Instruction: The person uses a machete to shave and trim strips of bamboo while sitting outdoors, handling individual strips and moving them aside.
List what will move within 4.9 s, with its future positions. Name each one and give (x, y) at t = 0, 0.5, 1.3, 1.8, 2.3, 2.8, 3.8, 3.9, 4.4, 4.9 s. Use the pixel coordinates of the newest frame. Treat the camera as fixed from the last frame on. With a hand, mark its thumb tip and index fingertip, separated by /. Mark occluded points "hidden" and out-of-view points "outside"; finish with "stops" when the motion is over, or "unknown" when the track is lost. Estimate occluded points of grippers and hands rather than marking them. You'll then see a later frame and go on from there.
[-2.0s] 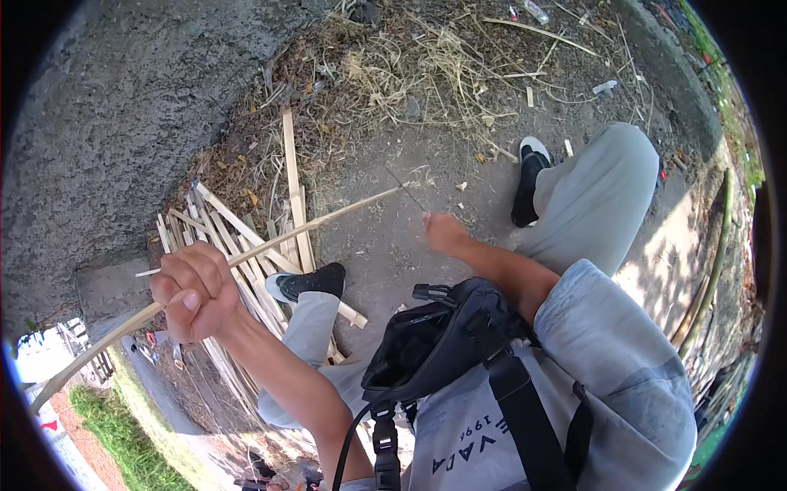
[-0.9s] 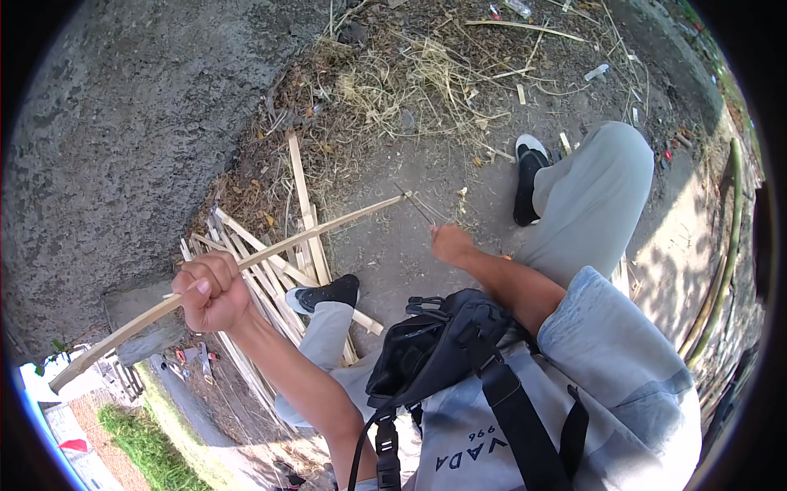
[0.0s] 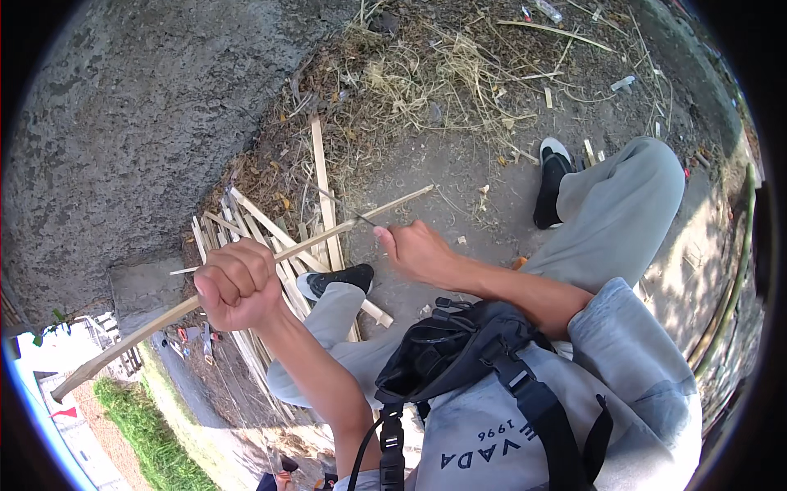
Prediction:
long flat bamboo strip: (273, 259) (282, 258) (279, 260) (274, 267) (267, 268) (261, 252) (252, 201) (246, 184) (234, 198) (245, 219)
machete with wooden handle: (363, 220) (415, 201) (389, 216) (416, 211) (416, 201) (330, 135) (400, 86) (428, 97) (339, 182) (355, 203)
left hand: (195, 273)/(228, 295) (214, 284)/(228, 301) (205, 292)/(220, 312) (205, 303)/(222, 319) (201, 299)/(218, 315) (180, 263)/(201, 288) (161, 188)/(189, 208) (158, 164)/(188, 176) (148, 229)/(196, 204) (156, 268)/(204, 239)
right hand: (381, 225)/(401, 245) (423, 213)/(435, 232) (401, 218)/(413, 233) (417, 214)/(429, 224) (421, 213)/(432, 219) (383, 197)/(400, 172) (421, 114)/(458, 122) (438, 125)/(457, 128) (362, 197)/(376, 202) (383, 209)/(397, 223)

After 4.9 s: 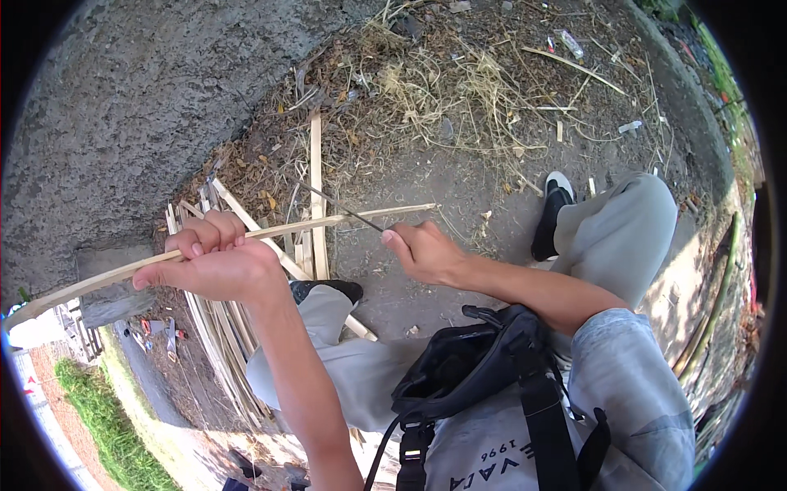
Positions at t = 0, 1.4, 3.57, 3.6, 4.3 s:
long flat bamboo strip: (250, 236) (256, 278) (222, 293) (222, 294) (204, 321)
machete with wooden handle: (363, 220) (404, 222) (466, 235) (467, 235) (489, 254)
left hand: (132, 291)/(195, 256) (155, 338)/(207, 310) (166, 338)/(222, 300) (166, 336)/(222, 299) (127, 390)/(150, 365)
right hand: (394, 230)/(405, 246) (415, 236)/(422, 245) (474, 247)/(483, 258) (474, 246)/(484, 257) (498, 246)/(520, 252)

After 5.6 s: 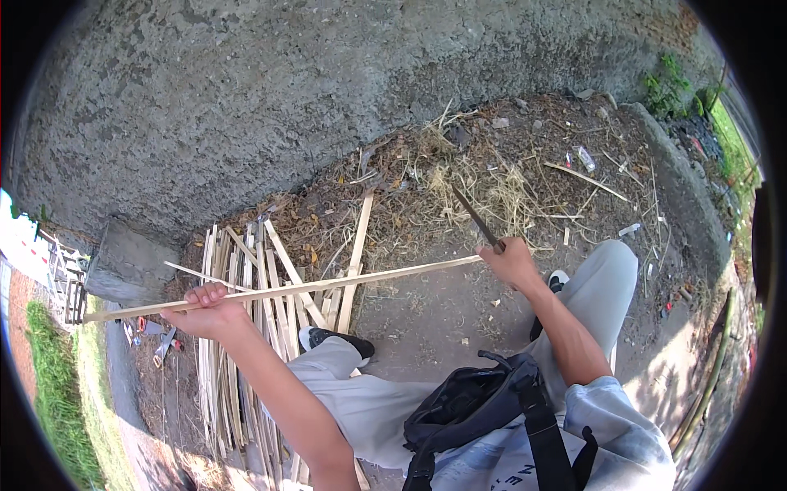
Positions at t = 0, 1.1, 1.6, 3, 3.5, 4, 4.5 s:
long flat bamboo strip: (285, 291) (491, 218) (533, 204) (585, 202) (582, 205) (574, 212) (572, 207)
machete with wooden handle: (483, 228) (621, 198) (628, 213) (631, 203) (629, 202) (628, 204) (623, 199)
left hand: (155, 309)/(191, 300) (312, 238)/(305, 243) (537, 200)/(531, 184) (626, 157)/(617, 148) (594, 160)/(599, 161) (473, 187)/(468, 187) (588, 176)/(589, 162)
right hand: (482, 249)/(498, 258) (581, 191)/(587, 201) (592, 194)/(597, 210) (593, 189)/(602, 204) stops

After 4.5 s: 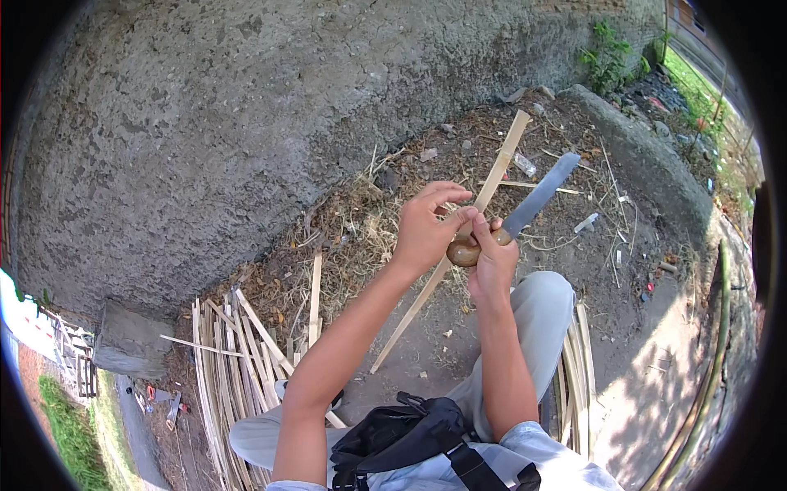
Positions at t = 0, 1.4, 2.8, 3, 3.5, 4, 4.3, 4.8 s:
long flat bamboo strip: (457, 243) (445, 239) (422, 237) (417, 236) (405, 237) (377, 234) (323, 236) (247, 291)
machete with wooden handle: (523, 215) (500, 205) (476, 208) (471, 209) (455, 218) (416, 243) (401, 258) (479, 209)
left hand: (467, 207)/(468, 190) (427, 268)/(428, 266) (407, 268)/(405, 266) (401, 268)/(399, 266) (392, 269)/(390, 264) (370, 267)/(366, 262) (327, 263)/(326, 263) (253, 297)/(257, 297)
right hand: (480, 214)/(493, 224) (455, 235)/(475, 233) (437, 239)/(451, 238) (432, 242)/(446, 240) (423, 251)/(438, 245) (397, 285)/(410, 275) (392, 309)/(405, 300) (451, 236)/(462, 232)

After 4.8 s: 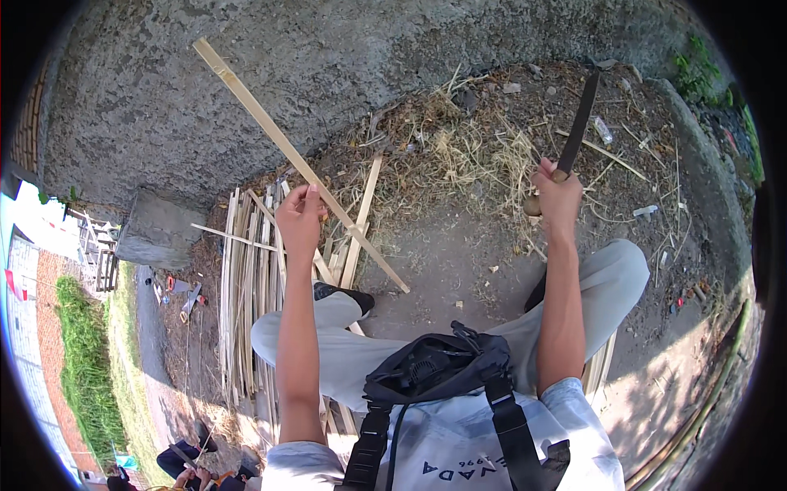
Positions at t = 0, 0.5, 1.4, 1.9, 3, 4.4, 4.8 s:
long flat bamboo strip: (307, 176) (279, 200) (283, 210) (283, 209) (273, 175) (279, 185) (280, 193)
machete with wooden handle: (569, 152) (542, 163) (525, 186) (515, 220) (523, 155) (392, 237) (408, 243)
left hand: (313, 183)/(317, 184) (292, 204)/(290, 183) (285, 199)/(287, 182) (264, 180)/(273, 197) (255, 166)/(282, 170) (276, 167)/(292, 194) (262, 175)/(281, 198)
right hand: (537, 169)/(547, 169) (522, 179)/(523, 180) (516, 189)/(521, 213) (508, 243)/(512, 239) (489, 183)/(501, 173) (409, 258)/(410, 249) (415, 256)/(415, 255)

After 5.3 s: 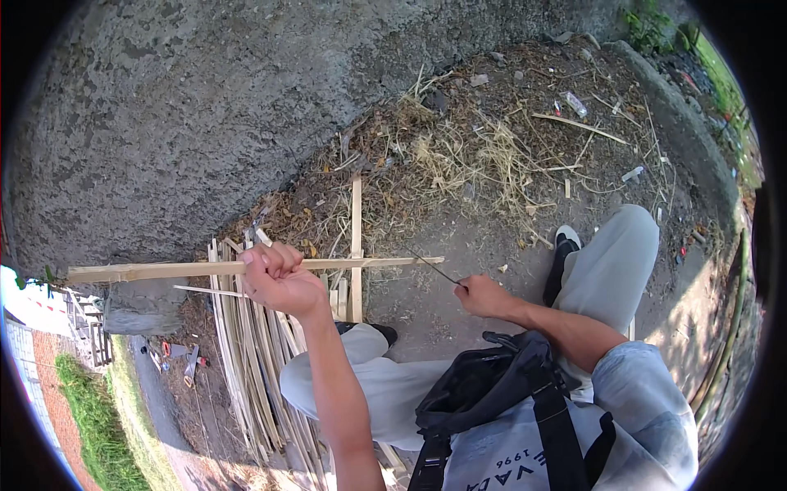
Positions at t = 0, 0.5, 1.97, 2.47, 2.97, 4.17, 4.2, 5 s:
long flat bamboo strip: (261, 266) (262, 292) (296, 284) (302, 282) (324, 286) (300, 290) (299, 290) (331, 279)
machete with wooden handle: (445, 275) (440, 287) (405, 298) (411, 290) (410, 285) (420, 276) (403, 274) (413, 257)
left hand: (240, 247)/(268, 274) (232, 277)/(259, 297) (235, 280)/(253, 300) (237, 277)/(259, 299) (264, 312)/(270, 316) (254, 274)/(276, 302) (257, 273)/(280, 302) (297, 252)/(316, 292)
right hand: (456, 286)/(460, 286) (454, 295)/(456, 290) (436, 306)/(433, 302) (436, 298)/(435, 298) (438, 293)/(433, 293) (439, 275)/(433, 298) (431, 275)/(425, 299) (423, 265)/(425, 289)

